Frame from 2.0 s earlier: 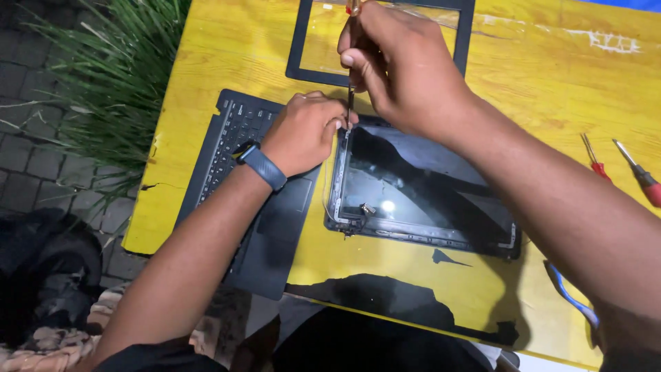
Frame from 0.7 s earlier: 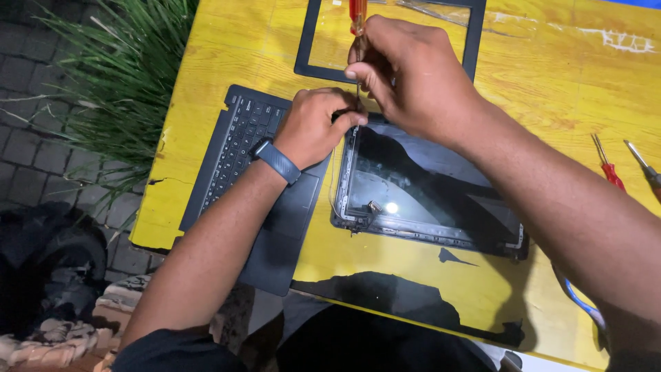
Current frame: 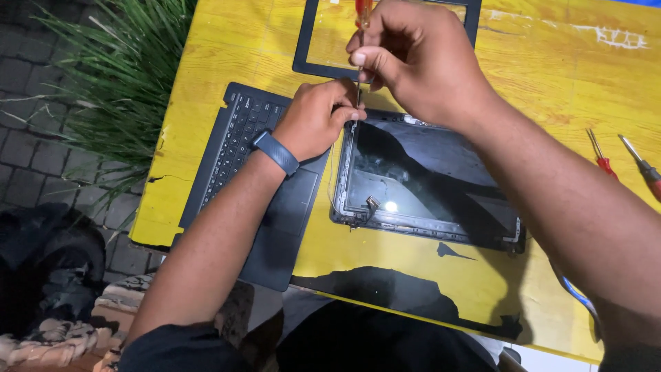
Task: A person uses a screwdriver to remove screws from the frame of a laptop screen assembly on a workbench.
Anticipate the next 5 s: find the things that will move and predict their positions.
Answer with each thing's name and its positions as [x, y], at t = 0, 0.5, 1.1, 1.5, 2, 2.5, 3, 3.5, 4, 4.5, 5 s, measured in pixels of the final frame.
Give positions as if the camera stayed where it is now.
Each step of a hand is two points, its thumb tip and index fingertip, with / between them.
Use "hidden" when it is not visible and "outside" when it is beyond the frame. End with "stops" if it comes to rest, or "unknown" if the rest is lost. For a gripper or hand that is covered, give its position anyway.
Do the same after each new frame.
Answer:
long red-handled screwdriver: [362, 46] [367, 43] [363, 47] [363, 42] [360, 46] [382, 54] [645, 129] outside outside [542, 268] [518, 275]
left hand: [359, 109]/[354, 112] [372, 85]/[376, 86] [360, 81]/[373, 81] [362, 76]/[370, 81] [351, 73]/[363, 78] [361, 85]/[374, 49] [411, 111]/[427, 101] [480, 100]/[479, 110] [477, 145]/[473, 148] [372, 257]/[369, 261] [374, 262]/[369, 265]
right hand: [352, 50]/[370, 60] [349, 61]/[353, 52] [342, 59]/[367, 58] [344, 53]/[349, 40] [337, 57]/[360, 56] [373, 45]/[385, 47] outside outside outside [581, 276]/[572, 269] [568, 274]/[566, 278]

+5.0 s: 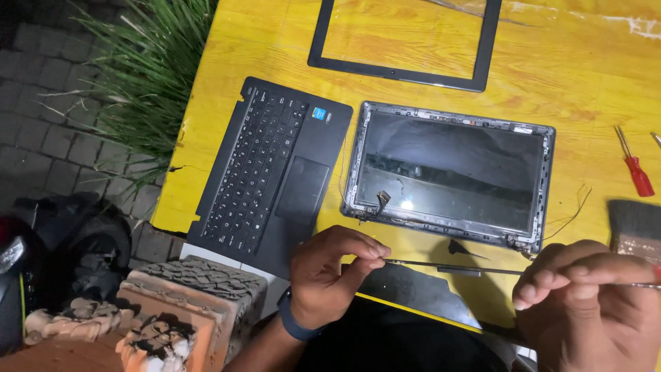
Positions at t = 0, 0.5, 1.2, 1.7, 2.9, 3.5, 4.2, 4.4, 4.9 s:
long red-handled screwdriver: [527, 273] [533, 274] [535, 277] [442, 162] [341, 132] [343, 137] [350, 149] [345, 155] [345, 157]
left hand: [379, 255]/[374, 257] [383, 257]/[377, 258] [386, 255]/[379, 253] [366, 219]/[370, 213] [348, 184]/[352, 183] [352, 187]/[354, 185] stops
right hand: [580, 273]/[577, 278] [579, 277]/[576, 280] [560, 282]/[556, 278] [403, 191]/[395, 180] [334, 146]/[338, 147] [332, 151]/[352, 157] [339, 158]/[356, 159] [337, 165]/[358, 164] [330, 169]/[354, 165]

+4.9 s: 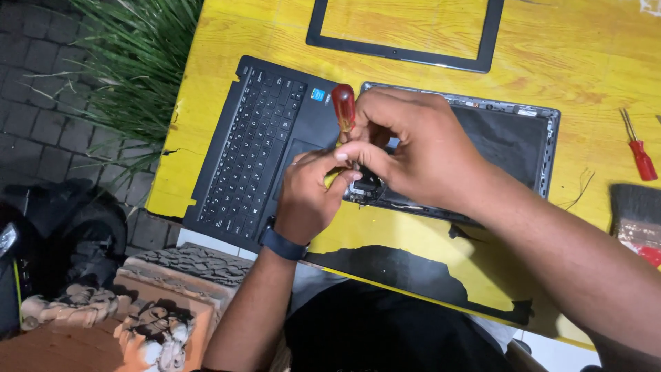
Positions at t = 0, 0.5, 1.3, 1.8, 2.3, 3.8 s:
long red-handled screwdriver: [347, 136] [348, 138] [346, 132] [272, 158] [349, 134] [563, 138]
laptop screen assembly: [452, 157] [452, 157] [452, 157] [452, 157] [452, 157] [463, 171]
left hand: [355, 173]/[354, 168] [356, 174]/[348, 169] [351, 173]/[353, 170] [344, 166]/[346, 173] [342, 162]/[357, 167] [366, 228]/[363, 203]
right hand: [332, 150]/[357, 145] [326, 159]/[367, 143] [334, 148]/[340, 146] [350, 159]/[372, 158] [346, 169]/[342, 161] [542, 207]/[534, 199]

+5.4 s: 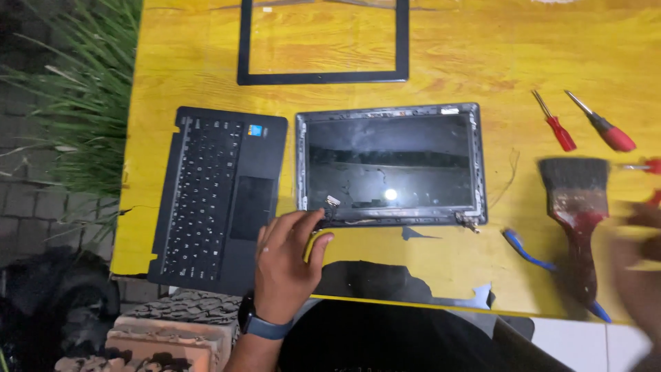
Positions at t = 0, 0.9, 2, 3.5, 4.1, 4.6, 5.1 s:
laptop screen assembly: [390, 166] [386, 173] [365, 158] [350, 152] [353, 151] [350, 151] [347, 152]
thin antenna wire: hidden [289, 179] [289, 179] [281, 156] [288, 156] [286, 150] [287, 146]
left hand: [326, 235]/[323, 216] [314, 247]/[316, 228] [293, 232]/[304, 218] [280, 227]/[291, 220] [283, 227]/[293, 221] [279, 227]/[287, 215] [280, 224]/[283, 211]
right hand: [573, 237]/[575, 223] [468, 247]/[465, 215] [343, 232]/[327, 199] [290, 209]/[271, 207] [303, 209]/[290, 213] [291, 206]/[284, 208] [306, 201]/[291, 200]

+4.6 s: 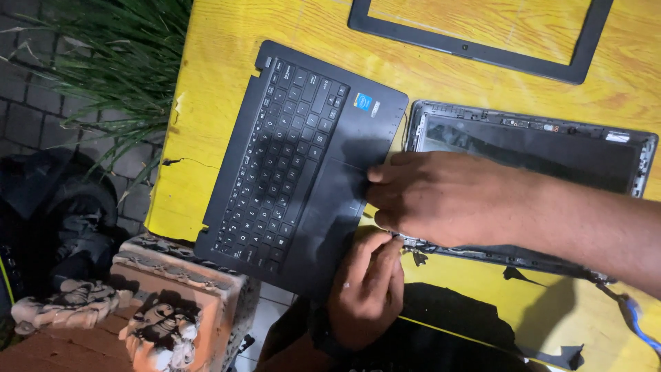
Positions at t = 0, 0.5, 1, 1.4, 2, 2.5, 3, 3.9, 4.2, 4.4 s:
thin antenna wire: [402, 145] [402, 140] [404, 129] [405, 129] [411, 122] stops
left hand: [389, 254]/[400, 240] [397, 255]/[398, 235] [397, 254]/[398, 232] [398, 255]/[398, 232] [398, 254]/[398, 227] [401, 260]/[399, 219] [403, 261]/[401, 216] [409, 254]/[408, 225] [407, 257]/[405, 220] [407, 257]/[405, 216]
right hand: [396, 221]/[389, 223] [414, 218]/[399, 214] [406, 201]/[393, 200] [409, 207]/[389, 205] [401, 208]/[411, 209] [401, 211]/[414, 210] [403, 216]/[412, 214] [412, 195]/[403, 200] [411, 188]/[406, 197] [415, 193]/[402, 199]

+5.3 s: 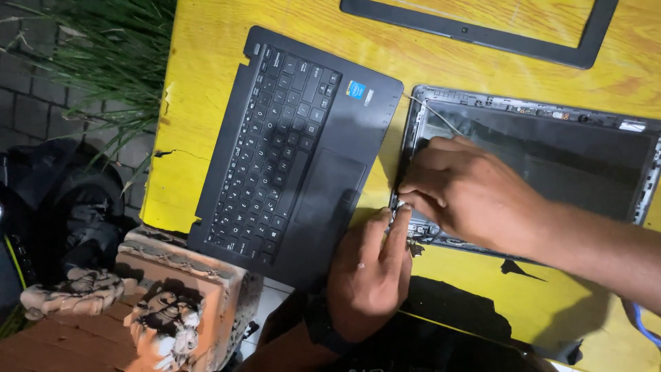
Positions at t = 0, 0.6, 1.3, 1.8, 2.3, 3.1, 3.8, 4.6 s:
laptop screen assembly: [528, 177] [529, 177] [508, 174] [503, 174] [505, 174] [530, 203] [570, 238] [537, 198]
thin antenna wire: [444, 122] [450, 129] [457, 123] [459, 126] [462, 129] [476, 159] [476, 159] [472, 128]
left hand: [402, 244]/[409, 210] [402, 249]/[398, 210] [397, 241]/[388, 216] [389, 246]/[394, 206] [388, 241]/[398, 204] [399, 288]/[397, 275] [379, 250]/[392, 239] [410, 229]/[409, 217]
right hand: [402, 201]/[406, 199] [410, 196]/[410, 195] [413, 206]/[405, 180] [422, 205]/[409, 182] [422, 203]/[410, 183] [531, 307]/[519, 271] [607, 370]/[602, 346] [403, 191]/[406, 186]

